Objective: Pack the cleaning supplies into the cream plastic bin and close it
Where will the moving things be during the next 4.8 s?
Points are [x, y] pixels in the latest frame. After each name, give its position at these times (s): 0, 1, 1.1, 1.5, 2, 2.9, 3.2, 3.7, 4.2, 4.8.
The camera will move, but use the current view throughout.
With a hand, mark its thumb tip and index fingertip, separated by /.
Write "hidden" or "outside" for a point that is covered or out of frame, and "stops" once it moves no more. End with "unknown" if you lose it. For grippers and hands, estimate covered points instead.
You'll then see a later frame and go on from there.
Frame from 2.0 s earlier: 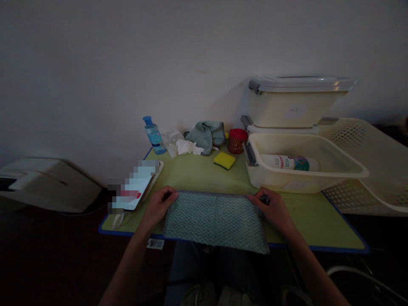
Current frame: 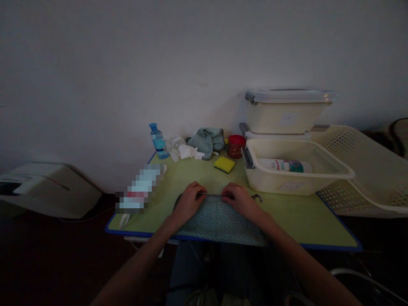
left hand: [204, 194]/[207, 194] [203, 193]/[205, 195] [202, 193]/[206, 195] [214, 210]/[221, 197] [206, 215]/[204, 193] [182, 245]/[193, 218] [178, 236]/[190, 218] [169, 218]/[179, 215] [183, 189]/[185, 180] [208, 208]/[207, 191]
right hand: [224, 197]/[223, 198] [224, 194]/[222, 195] [223, 193]/[221, 194] [222, 203]/[210, 190] [222, 213]/[224, 193] [255, 245]/[242, 223] [259, 241]/[245, 227] [268, 224]/[256, 218] [248, 191]/[241, 182] [216, 207]/[215, 191]

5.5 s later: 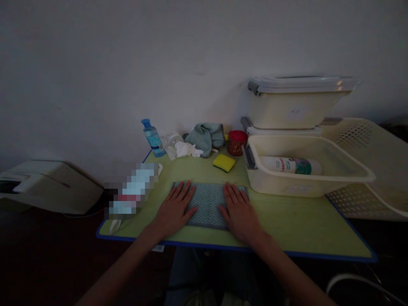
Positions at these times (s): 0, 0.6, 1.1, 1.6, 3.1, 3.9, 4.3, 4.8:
blue-green textured cleaning cloth: [208, 205] [206, 204] [202, 199] [214, 204] [217, 205] stops
left hand: [196, 208]/[195, 187] [183, 202]/[172, 185] [172, 187]/[162, 166] [219, 211]/[227, 191] [230, 219]/[237, 205] [236, 223]/[238, 206] [243, 251]/[240, 210] [234, 259]/[237, 219]
right hand: [220, 206]/[223, 188] [220, 204]/[224, 187] [226, 225]/[224, 201] [233, 234]/[229, 220] [244, 226]/[232, 223] [248, 215]/[238, 201] [245, 215]/[234, 200] [244, 215]/[236, 199]

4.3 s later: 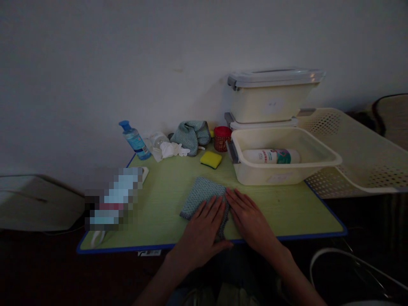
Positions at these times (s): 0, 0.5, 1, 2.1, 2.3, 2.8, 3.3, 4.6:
left hand: [232, 243]/[227, 204] [224, 252]/[225, 213] [225, 256]/[223, 213] unknown
right hand: [232, 208]/[221, 195] [232, 208]/[224, 194] [222, 205]/[218, 188] [215, 210]/[218, 191] [215, 211]/[217, 191] [215, 210]/[217, 191] [214, 210]/[217, 191] [207, 206]/[206, 187]

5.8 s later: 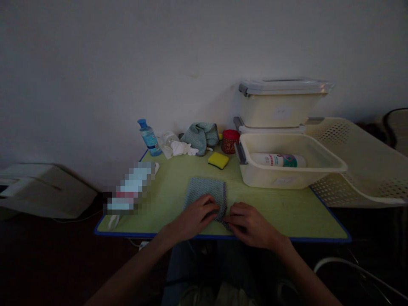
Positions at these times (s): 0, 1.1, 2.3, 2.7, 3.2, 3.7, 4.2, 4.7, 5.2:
left hand: [217, 214]/[221, 213] [210, 200]/[207, 202] [205, 192]/[200, 195] [207, 196]/[203, 198] [217, 213]/[215, 209] [216, 210]/[219, 211] [219, 210]/[224, 195] [220, 211]/[225, 193] [226, 208]/[224, 188]
right hand: [229, 223]/[223, 225] [226, 220]/[219, 220] [219, 211]/[216, 211] [217, 211]/[209, 210] [220, 212]/[220, 214] [224, 211]/[223, 213] [228, 206]/[228, 208] [233, 201]/[230, 204] [226, 203]/[222, 204]

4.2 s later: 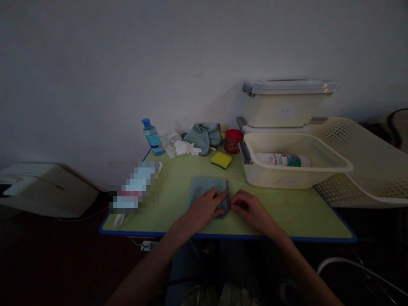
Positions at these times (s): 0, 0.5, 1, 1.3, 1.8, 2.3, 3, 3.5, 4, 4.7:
left hand: [223, 210]/[228, 194] [224, 211]/[229, 193] [230, 208]/[228, 187] [231, 206]/[227, 187] [217, 217]/[221, 202] [217, 222]/[220, 206] [200, 213]/[215, 206] [204, 202]/[203, 208] [204, 187]/[200, 193] [203, 185]/[203, 188]
right hand: [233, 206]/[232, 208] [237, 200]/[235, 203] [231, 202]/[227, 204] [236, 204]/[233, 206] [237, 213]/[228, 210] [236, 208]/[229, 208] [236, 209]/[228, 207] [233, 199]/[228, 197] [229, 191]/[227, 192] [225, 187]/[227, 189]

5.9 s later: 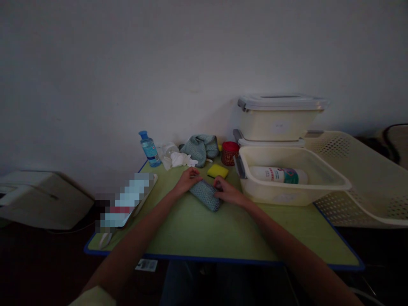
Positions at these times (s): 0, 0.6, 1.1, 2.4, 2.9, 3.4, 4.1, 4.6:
blue-green textured cleaning cloth: [206, 195] [205, 186] [202, 187] [204, 198] [210, 184] [213, 186] [210, 188] [204, 182]
left hand: [202, 177]/[199, 174] [197, 167]/[198, 165] [200, 176]/[206, 170] [202, 176]/[213, 176] [210, 189]/[213, 183] [213, 195]/[215, 189] [211, 186]/[213, 184] [204, 180]/[206, 178]
right hand: [215, 194]/[214, 188] [214, 191]/[208, 182] [210, 193]/[205, 183] [208, 206]/[202, 186] [212, 194]/[212, 174] [215, 189]/[216, 169] [215, 188]/[219, 167] [215, 186]/[214, 175]

